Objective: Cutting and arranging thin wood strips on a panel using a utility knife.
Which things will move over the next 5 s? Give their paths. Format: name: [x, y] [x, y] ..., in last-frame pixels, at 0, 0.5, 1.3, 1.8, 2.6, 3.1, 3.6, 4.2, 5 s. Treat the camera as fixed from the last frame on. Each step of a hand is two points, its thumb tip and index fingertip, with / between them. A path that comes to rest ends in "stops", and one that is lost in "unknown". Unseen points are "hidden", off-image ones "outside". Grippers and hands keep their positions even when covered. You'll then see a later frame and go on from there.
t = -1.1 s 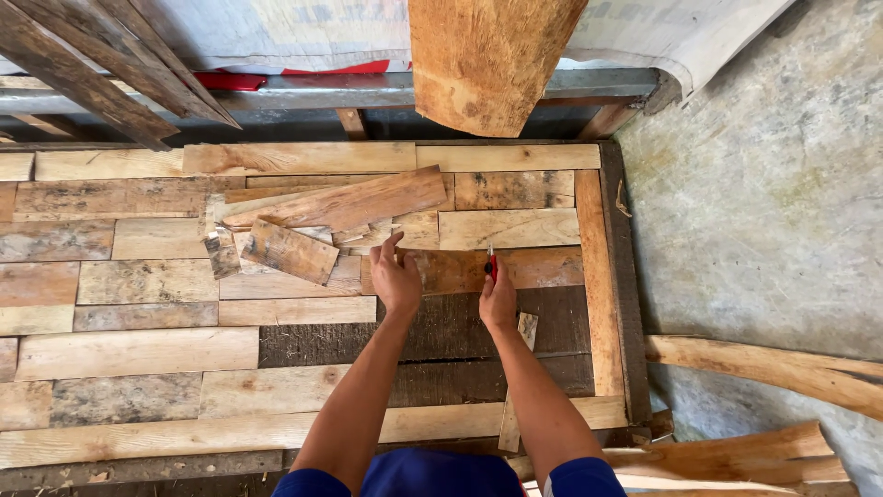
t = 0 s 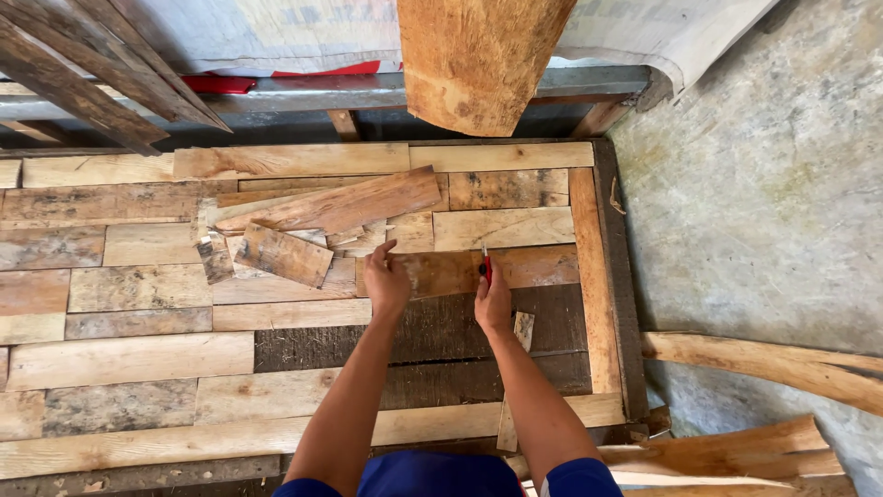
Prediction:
red utility knife: [486, 268] [484, 266] [489, 269] [481, 296] [475, 303] [475, 315] [475, 300] [474, 306] [479, 315]
left hand: [390, 264]/[394, 245] [377, 278]/[377, 269] [452, 291]/[468, 258] stops
right hand: [482, 277]/[491, 257] [480, 276]/[490, 257] [487, 278]/[494, 258] [480, 307]/[485, 286] [475, 324]/[482, 295] [478, 339]/[483, 307] [477, 316]/[485, 291] [476, 323]/[483, 294] [481, 335]/[486, 307]

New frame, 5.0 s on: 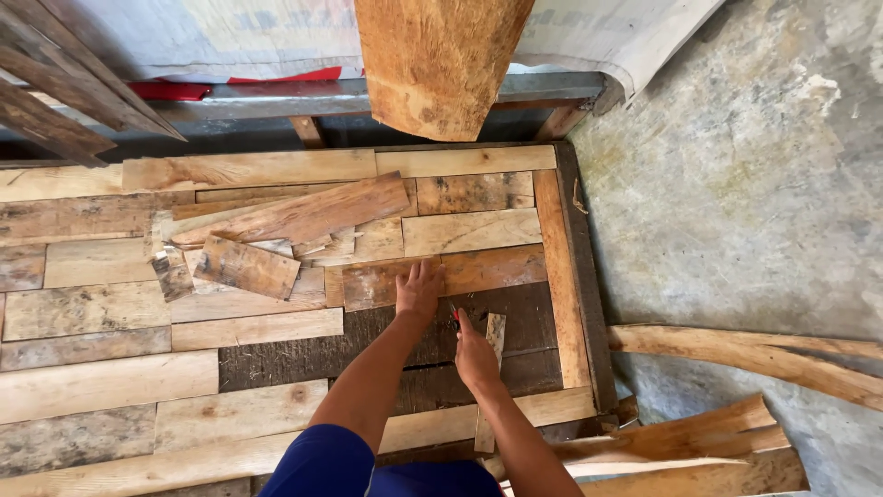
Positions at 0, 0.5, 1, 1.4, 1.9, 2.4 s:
red utility knife: [457, 319] [463, 314] [454, 308] [439, 294] [498, 285] [499, 284]
brown wood strip with gray stains: [395, 282] [391, 283] [379, 277] [342, 227] [333, 223] [333, 223]
light orange wood strip: [334, 287] [334, 287] [334, 287] [334, 287] [364, 263] [375, 260]
left hand: [430, 293]/[439, 265] [409, 307]/[402, 263] [394, 296]/[389, 251] [353, 253]/[347, 212] [431, 284]/[436, 262] [437, 297]/[444, 269]
right hand: [460, 339]/[464, 310] [462, 330]/[470, 307] [448, 322]/[458, 298] [429, 305]/[435, 300] [486, 287]/[492, 288] [486, 286]/[491, 284]

